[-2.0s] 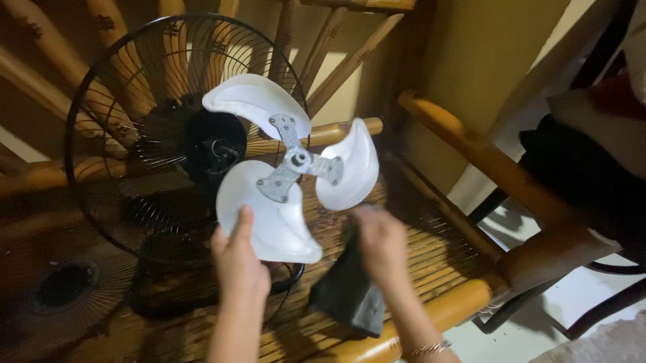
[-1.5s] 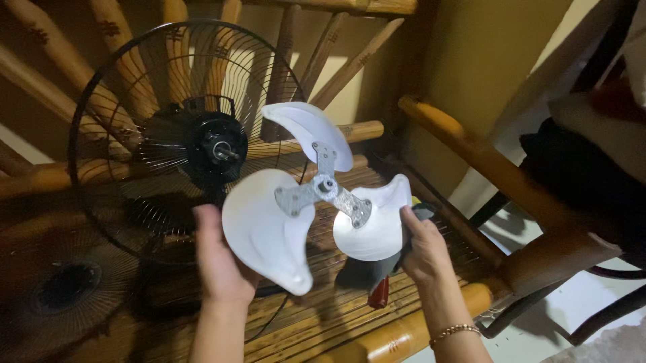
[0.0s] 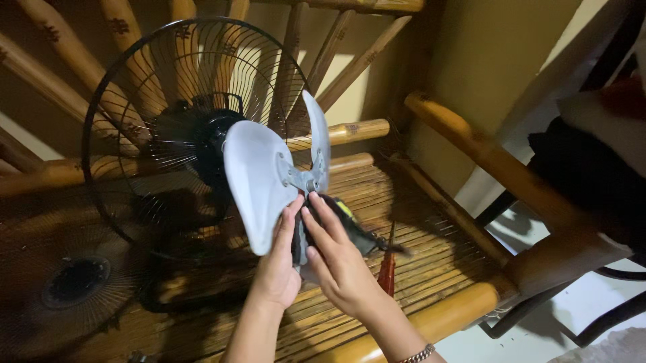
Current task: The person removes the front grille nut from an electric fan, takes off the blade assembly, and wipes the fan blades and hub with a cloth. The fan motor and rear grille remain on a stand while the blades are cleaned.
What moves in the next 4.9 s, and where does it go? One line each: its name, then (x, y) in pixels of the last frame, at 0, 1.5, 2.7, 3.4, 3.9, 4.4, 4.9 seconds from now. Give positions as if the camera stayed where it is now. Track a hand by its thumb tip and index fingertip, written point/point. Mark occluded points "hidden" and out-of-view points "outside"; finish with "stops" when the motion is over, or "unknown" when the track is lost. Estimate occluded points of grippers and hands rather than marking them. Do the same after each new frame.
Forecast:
three-blade silver fan propeller: (307, 182) (297, 185) (262, 181) (277, 182) (254, 177) (264, 176) (276, 181)
gray and yellow cleaning cloth: (341, 228) (357, 229) (327, 236) (317, 248) (294, 250) (297, 253) (295, 239)
left hand: (286, 214)/(304, 199) (278, 213)/(295, 204) (246, 210)/(279, 197) (244, 211)/(289, 204) (242, 208)/(271, 196) (236, 216)/(281, 196) (261, 222)/(290, 212)
right hand: (310, 252)/(304, 211) (328, 236)/(321, 203) (289, 275)/(282, 250) (298, 272)/(291, 230) (303, 273)/(277, 241) (299, 261)/(297, 231) (307, 253)/(299, 214)

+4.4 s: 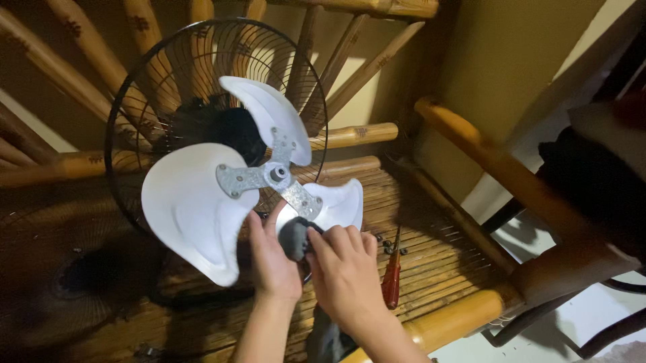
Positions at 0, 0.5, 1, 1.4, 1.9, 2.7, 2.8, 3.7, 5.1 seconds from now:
three-blade silver fan propeller: (277, 175) (288, 181) (276, 180) (286, 180) (258, 177) (288, 179) (279, 179) stops
gray and yellow cleaning cloth: (308, 252) (306, 238) (301, 250) (302, 242) (317, 286) (346, 246) (336, 244) (339, 250) (307, 220)
left hand: (248, 213)/(292, 196) (271, 220)/(300, 212) (253, 222)/(292, 199) (266, 224)/(295, 213) (277, 210)/(285, 192) (289, 212)/(302, 201) (285, 211)/(297, 200) (284, 211)/(298, 201) (284, 216)/(290, 203)
right hand: (309, 260)/(308, 230) (317, 253)/(311, 213) (314, 257)/(305, 225) (311, 248)/(305, 211) (342, 258)/(312, 232) (359, 237)/(336, 219) (343, 248)/(321, 230) (346, 247)/(324, 226) (316, 227)/(311, 193)

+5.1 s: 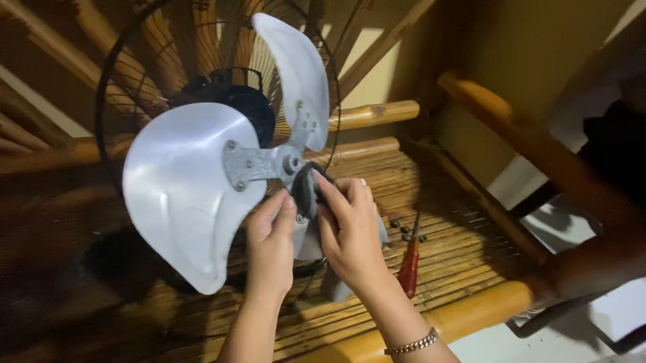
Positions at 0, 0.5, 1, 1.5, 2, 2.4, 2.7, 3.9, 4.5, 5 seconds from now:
three-blade silver fan propeller: (289, 163) (280, 166) (245, 165) (242, 165) (290, 177) (294, 174) (285, 172) (302, 138) (301, 134) (296, 127)
gray and yellow cleaning cloth: (315, 207) (303, 241) (283, 212) (293, 201) (319, 259) (327, 259) (336, 258) (348, 222) (342, 219) (317, 234)
left hand: (291, 202)/(299, 188) (278, 199)/(278, 194) (254, 196)/(257, 190) (253, 195)/(262, 190) (283, 204)/(285, 209) (290, 203)/(292, 205) (278, 200)/(279, 198) (284, 201)/(300, 192) (279, 195)/(298, 194) (268, 193)/(289, 183)
right hand: (325, 215)/(320, 178) (311, 207)/(310, 181) (287, 201)/(287, 167) (277, 212)/(274, 176) (305, 220)/(298, 206) (313, 197)/(315, 201) (330, 204)/(332, 207) (354, 208)/(354, 188) (312, 234)/(305, 208) (321, 236)/(307, 212)

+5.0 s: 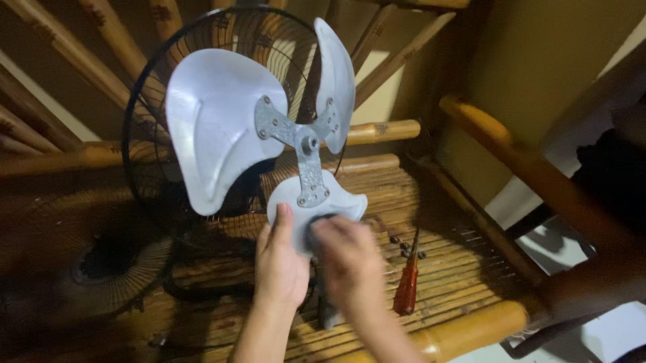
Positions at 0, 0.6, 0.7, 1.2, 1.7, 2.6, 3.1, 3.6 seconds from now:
three-blade silver fan propeller: (308, 143) (306, 149) (321, 153) (368, 183) (324, 167) (313, 162) (340, 154) (353, 187)
gray and yellow cleaning cloth: (325, 247) (353, 256) (352, 268) (366, 289) (350, 288) (347, 296) (356, 290) (402, 254)
left hand: (279, 205)/(298, 196) (274, 207)/(288, 199) (279, 205)/(291, 201) (322, 216)/(330, 217) (275, 206)/(284, 203) (269, 204)/(277, 200) (297, 216)/(296, 211) (299, 216)/(298, 207)
right hand: (329, 249)/(317, 225) (356, 222)/(351, 205) (357, 223)/(350, 216) (366, 220)/(358, 219) (339, 231)/(329, 243) (341, 240)/(327, 245) (348, 223)/(351, 244) (456, 202)/(436, 202)

